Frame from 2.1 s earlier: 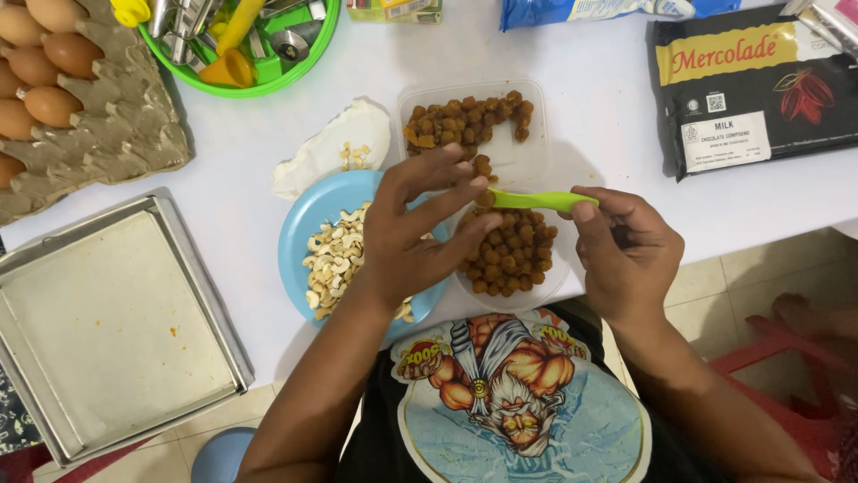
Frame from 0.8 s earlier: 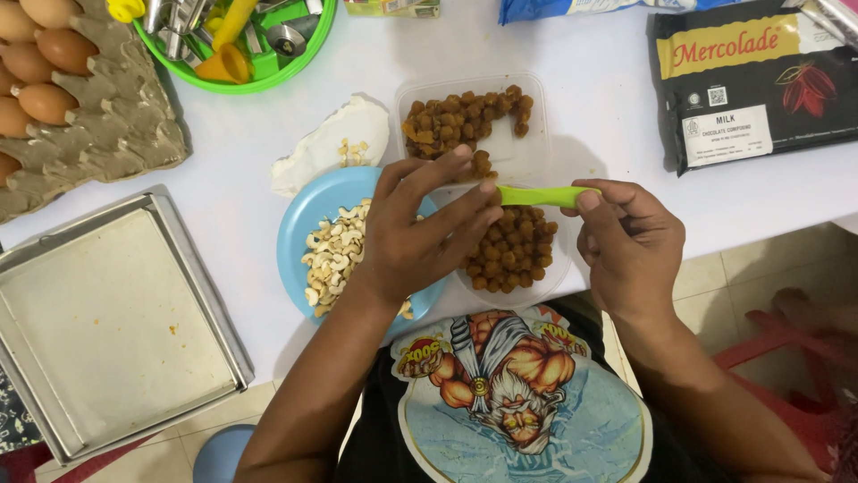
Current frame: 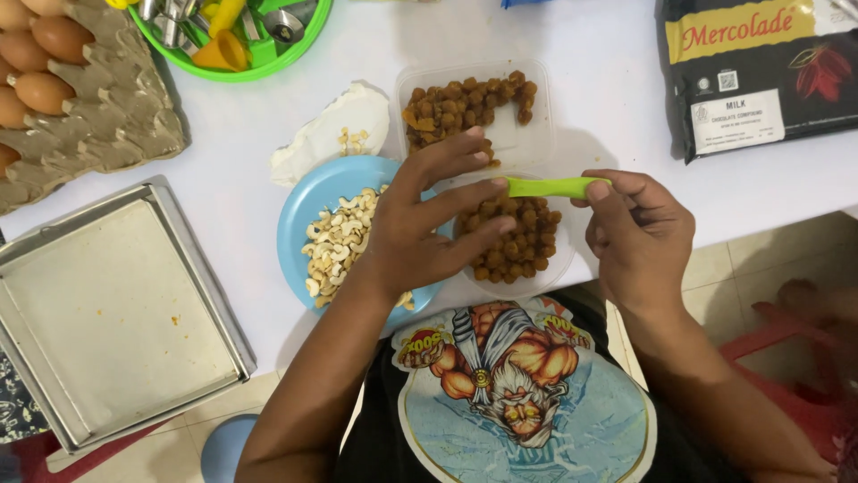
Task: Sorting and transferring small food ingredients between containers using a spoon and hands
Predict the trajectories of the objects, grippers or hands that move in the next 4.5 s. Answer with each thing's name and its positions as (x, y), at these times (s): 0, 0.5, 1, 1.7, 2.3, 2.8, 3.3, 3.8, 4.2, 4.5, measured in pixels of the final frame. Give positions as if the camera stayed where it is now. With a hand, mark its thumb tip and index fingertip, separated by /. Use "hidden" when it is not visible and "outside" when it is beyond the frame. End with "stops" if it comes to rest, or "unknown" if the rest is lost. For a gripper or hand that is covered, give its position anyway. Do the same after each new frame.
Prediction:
small green plastic spoon: (550, 188) (549, 227) (545, 140) (554, 135) (556, 137) (559, 213) (554, 251) (544, 151) (532, 150) (526, 150)
left hand: (516, 213)/(507, 180) (477, 213)/(474, 175) (448, 191)/(447, 171) (455, 187)/(459, 170) (455, 194)/(457, 174) (457, 195)/(459, 175) (461, 203)/(465, 185) (448, 192)/(451, 179) stops
right hand: (598, 184)/(593, 172) (593, 249)/(602, 241) (575, 152)/(580, 137) (599, 126)/(589, 123) (586, 105)/(588, 102) (607, 214)/(600, 219) (588, 285)/(598, 277) (579, 154)/(584, 144) (570, 138)/(571, 131) (560, 142)/(563, 131)

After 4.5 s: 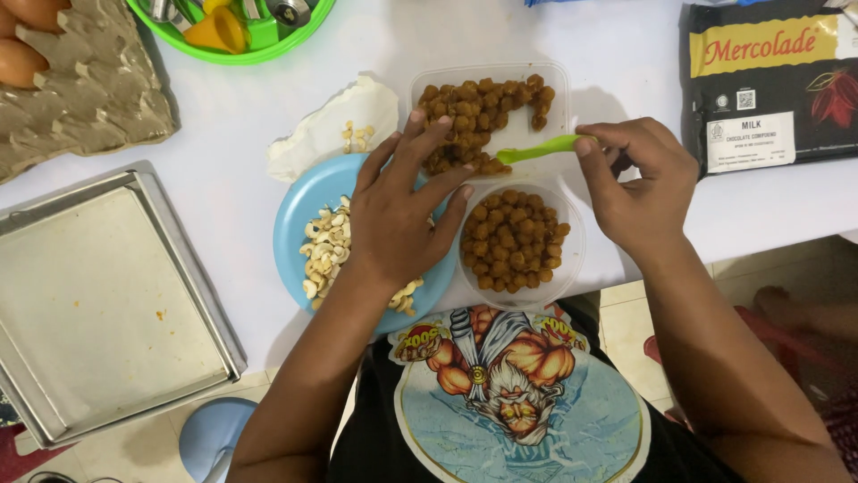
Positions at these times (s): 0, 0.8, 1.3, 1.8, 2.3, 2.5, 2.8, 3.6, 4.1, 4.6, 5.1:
small green plastic spoon: (542, 149) (532, 151) (562, 194) (550, 135) (530, 144) (538, 142) (596, 132) (540, 154) (545, 149) (522, 141) (545, 139)
small brown paste ball: hidden hidden hidden hidden (494, 165) (498, 162) (543, 142) hidden hidden hidden hidden
left hand: (465, 186)/(466, 170) (453, 189)/(457, 173) (456, 183)/(459, 172) (452, 185)/(455, 171) (447, 187)/(450, 174) (454, 188)/(459, 172) (456, 184)/(462, 171) (442, 185)/(447, 171) stops
right hand: (577, 143)/(581, 132) (567, 130)/(565, 129) (612, 186)/(617, 185) (582, 128)/(586, 117) (560, 123)/(562, 122) (576, 114)/(575, 118) (655, 113)/(654, 110) (576, 136)/(579, 131) (585, 124)/(588, 130) (560, 135)/(561, 128) (589, 123)/(592, 119)

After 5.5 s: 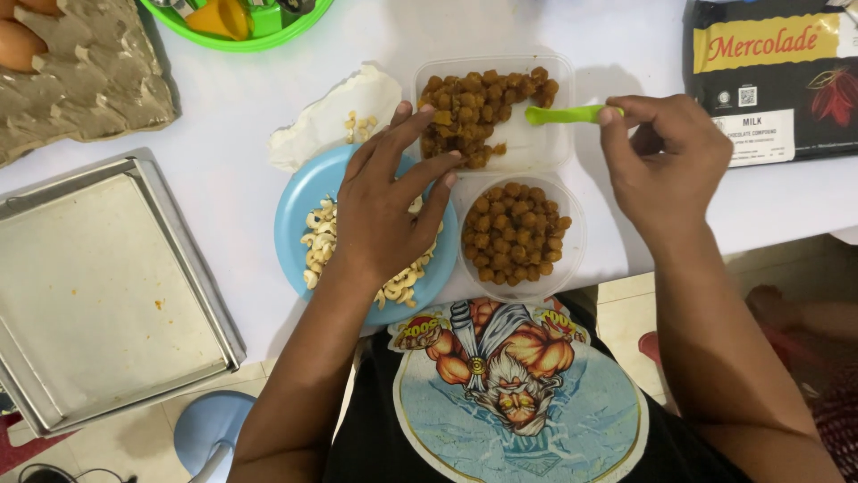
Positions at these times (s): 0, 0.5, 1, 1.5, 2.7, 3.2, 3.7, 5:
small green plastic spoon: (568, 115) (544, 114) (559, 119) (578, 231) (559, 118) (546, 80) (536, 84) (588, 116)
left hand: (448, 176)/(454, 162) (447, 178)/(450, 166) (447, 180)/(453, 167) (462, 180)/(466, 167) (433, 173)/(434, 156) (450, 140)/(453, 117) (461, 94)/(455, 90) (459, 118)/(474, 105)
right hand: (606, 109)/(614, 103) (580, 110)/(583, 115) (610, 118)/(606, 122) (630, 232)/(629, 238) (586, 128)/(597, 114) (571, 93)/(581, 82) (563, 89)/(574, 79) (637, 116)/(649, 99)

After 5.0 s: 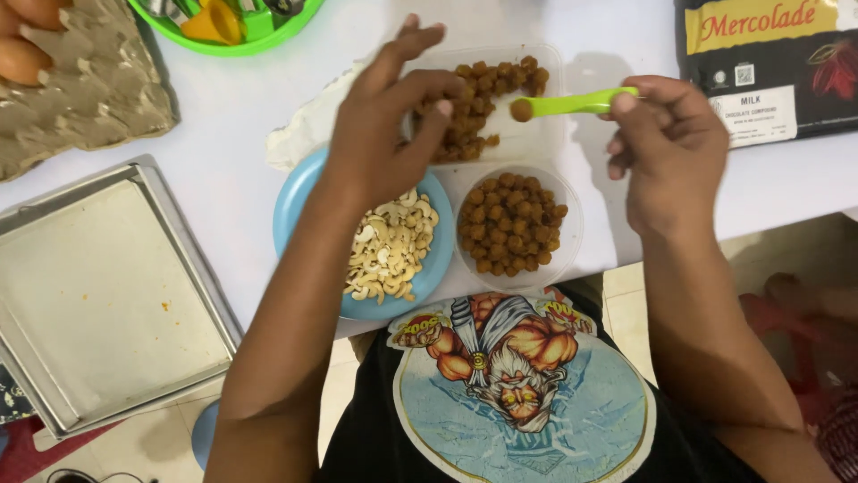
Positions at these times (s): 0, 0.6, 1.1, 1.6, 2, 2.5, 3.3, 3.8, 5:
small green plastic spoon: (574, 103) (582, 214) (584, 104) (540, 100) (537, 76) (536, 99) (525, 100) (535, 120) (529, 253)
small brown paste ball: hidden hidden hidden hidden hidden hidden (501, 115) (504, 148) hidden
left hand: (443, 109)/(458, 96) (398, 108)/(404, 88) (417, 122)/(421, 100) (418, 128)/(420, 109) (419, 131)/(420, 110) (413, 132)/(415, 113) (410, 135)/(410, 116) (411, 137)/(413, 118) (417, 131)/(421, 108)
right hand: (623, 101)/(634, 84) (619, 219)/(635, 206) (615, 117)/(640, 114) (573, 100)/(574, 99) (572, 88)/(578, 85) (574, 109)/(569, 110) (565, 92)/(561, 93) (567, 94)/(567, 84) (565, 276)/(564, 272)

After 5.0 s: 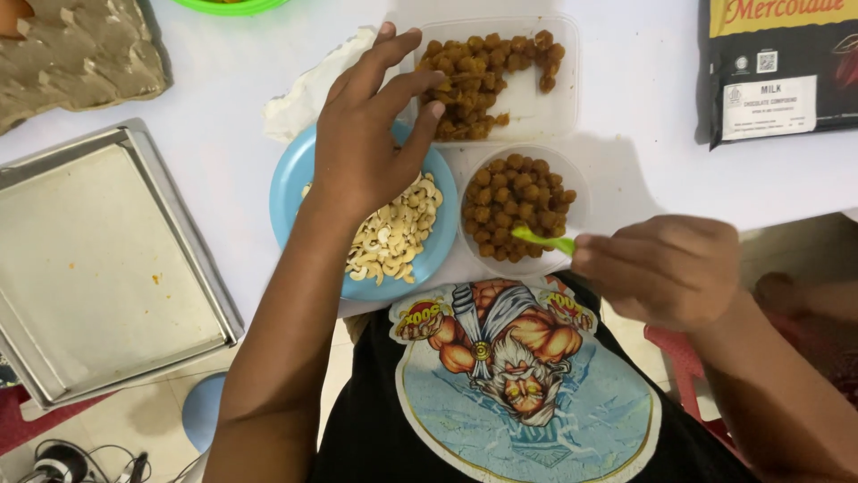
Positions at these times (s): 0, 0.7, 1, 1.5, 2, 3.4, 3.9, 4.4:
small green plastic spoon: (546, 240) (585, 103) (557, 74) (515, 50) (545, 52) (547, 96) (566, 93) (554, 110)
small brown paste ball: hidden hidden hidden hidden hidden (499, 108) (523, 125) (521, 133)
left hand: (432, 107)/(437, 82) (493, 92)/(487, 67) (473, 107)/(454, 110) (447, 94)/(437, 57) (455, 93)/(454, 57) (436, 108)/(441, 73) (438, 111)/(443, 75) (439, 118)/(444, 84)
right hand: (582, 265)/(582, 261) (636, 94)/(651, 82) (606, 67)/(617, 57) (564, 45)/(573, 31) (589, 48)/(601, 38) (602, 88)/(591, 102) (621, 81)/(612, 97) (601, 90)/(598, 83)

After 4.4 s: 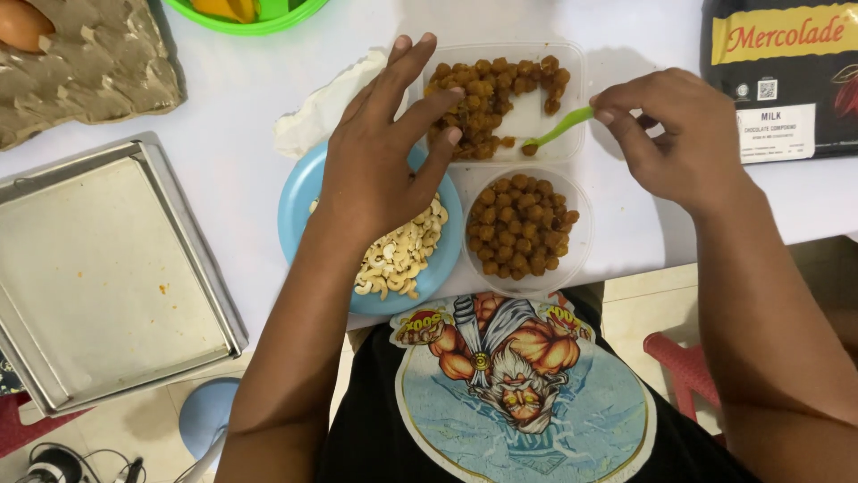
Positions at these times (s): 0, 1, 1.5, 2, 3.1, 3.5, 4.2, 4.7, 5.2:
small green plastic spoon: (560, 127) (614, 89) (545, 74) (567, 89) (554, 119) (550, 122) (600, 105) (568, 135) (545, 133)
small brown paste ball: hidden hidden hidden hidden (513, 145) (509, 147) (546, 121) hidden hidden
left hand: (451, 131)/(457, 99) (439, 133)/(441, 105) (427, 141)/(427, 109) (431, 141)/(432, 109) (454, 160)/(450, 132) (469, 167)/(468, 144) (493, 165)/(488, 150) (473, 158)/(475, 146) (468, 160)/(471, 146)
right hand: (605, 110)/(602, 103) (666, 85)/(683, 83) (590, 82)/(577, 93) (614, 81)/(617, 79) (597, 96)/(598, 86) (590, 98)/(591, 90) (656, 87)/(666, 78) (620, 127)/(625, 123) (587, 125)/(589, 113)

